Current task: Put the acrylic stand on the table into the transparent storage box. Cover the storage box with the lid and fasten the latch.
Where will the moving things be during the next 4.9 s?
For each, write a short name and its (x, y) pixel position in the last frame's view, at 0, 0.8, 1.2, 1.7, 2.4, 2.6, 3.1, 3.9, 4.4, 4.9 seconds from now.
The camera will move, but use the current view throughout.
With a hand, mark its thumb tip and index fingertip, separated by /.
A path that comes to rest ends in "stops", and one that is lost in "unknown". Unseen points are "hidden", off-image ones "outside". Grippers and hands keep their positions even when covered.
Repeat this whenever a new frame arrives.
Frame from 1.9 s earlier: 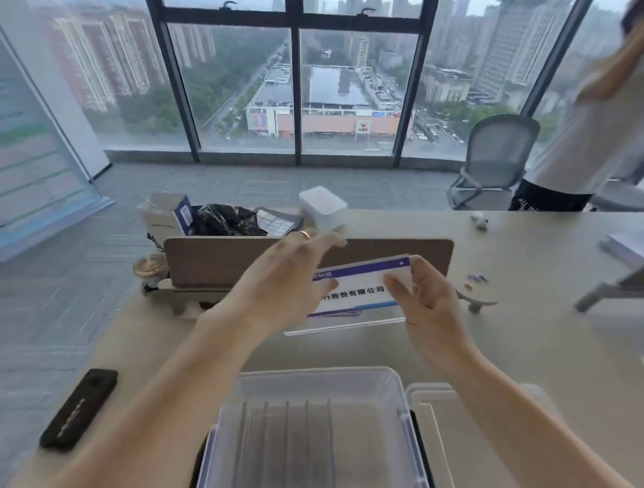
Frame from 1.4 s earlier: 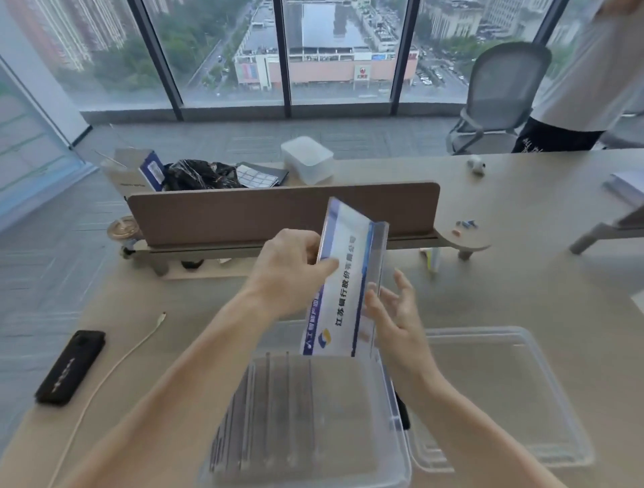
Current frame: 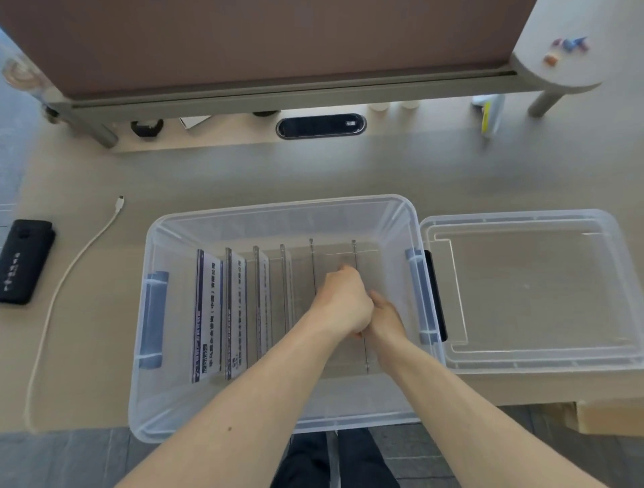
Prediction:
acrylic stand with purple and white name card: (360, 305) (347, 301) (346, 299) stops
clear plastic box lid: (533, 290) (533, 290) (533, 290) (533, 290) (540, 303) (525, 300) (495, 298) (565, 189) outside outside
left hand: (358, 298)/(349, 289) (340, 291)/(334, 282) (349, 282)/(334, 279) (273, 251)/(264, 242) (567, 228)/(530, 220) (545, 245)/(491, 232) (465, 271)/(424, 270) (503, 150)/(500, 149) unknown
right hand: (354, 309)/(359, 300) (339, 298)/(342, 293) (346, 294)/(343, 298) (372, 262)/(375, 241) outside outside outside outside unknown

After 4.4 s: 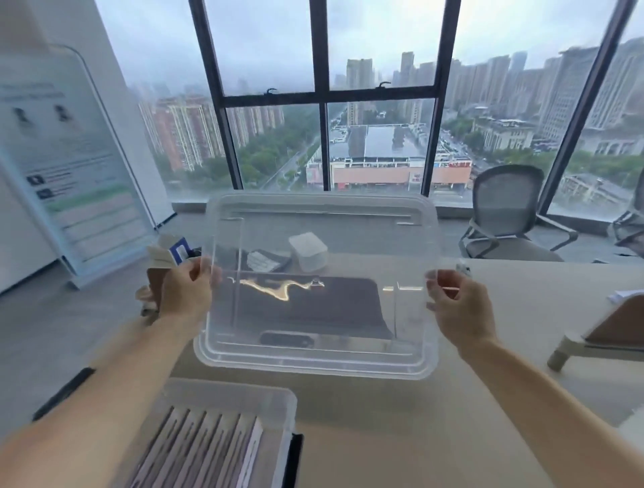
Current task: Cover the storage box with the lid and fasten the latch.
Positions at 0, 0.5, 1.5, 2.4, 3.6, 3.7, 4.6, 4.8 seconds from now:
clear plastic box lid: (320, 285) (200, 291) (181, 325) (181, 343) (197, 454) (196, 453) (190, 455) (189, 455)
left hand: (206, 257)/(220, 271) (62, 294)/(70, 291) (78, 309)/(84, 304) (102, 312)/(106, 303) (129, 416)/(133, 403) (129, 415)/(133, 404) (125, 422)/(130, 410) (125, 422)/(130, 411)
right hand: (430, 277)/(426, 277) (291, 294)/(292, 303) (262, 318)/(255, 309) (250, 326)/(253, 329) (271, 446)/(278, 442) (271, 446)/(279, 440) (273, 448)/(281, 443) (273, 453)/(284, 445)

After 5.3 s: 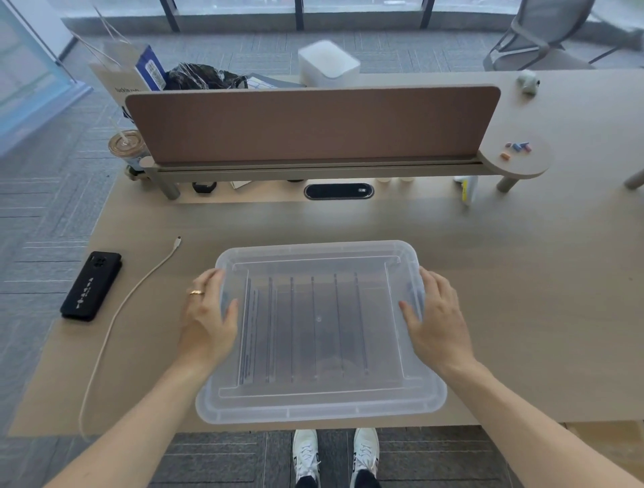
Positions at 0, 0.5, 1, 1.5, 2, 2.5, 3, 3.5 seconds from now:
left hand: (231, 303)/(222, 273) (218, 303)/(206, 273) (222, 303)/(218, 309) (217, 305)/(213, 312) (226, 306)/(220, 298) (218, 302)/(216, 299) (245, 291)/(219, 255) (317, 328)/(308, 272)
right hand: (404, 301)/(421, 269) (407, 318)/(414, 279) (415, 303)/(413, 307) (415, 303)/(415, 305) (423, 307)/(427, 309) (412, 303)/(416, 305) (384, 304)/(406, 264) (321, 332)/(321, 277)

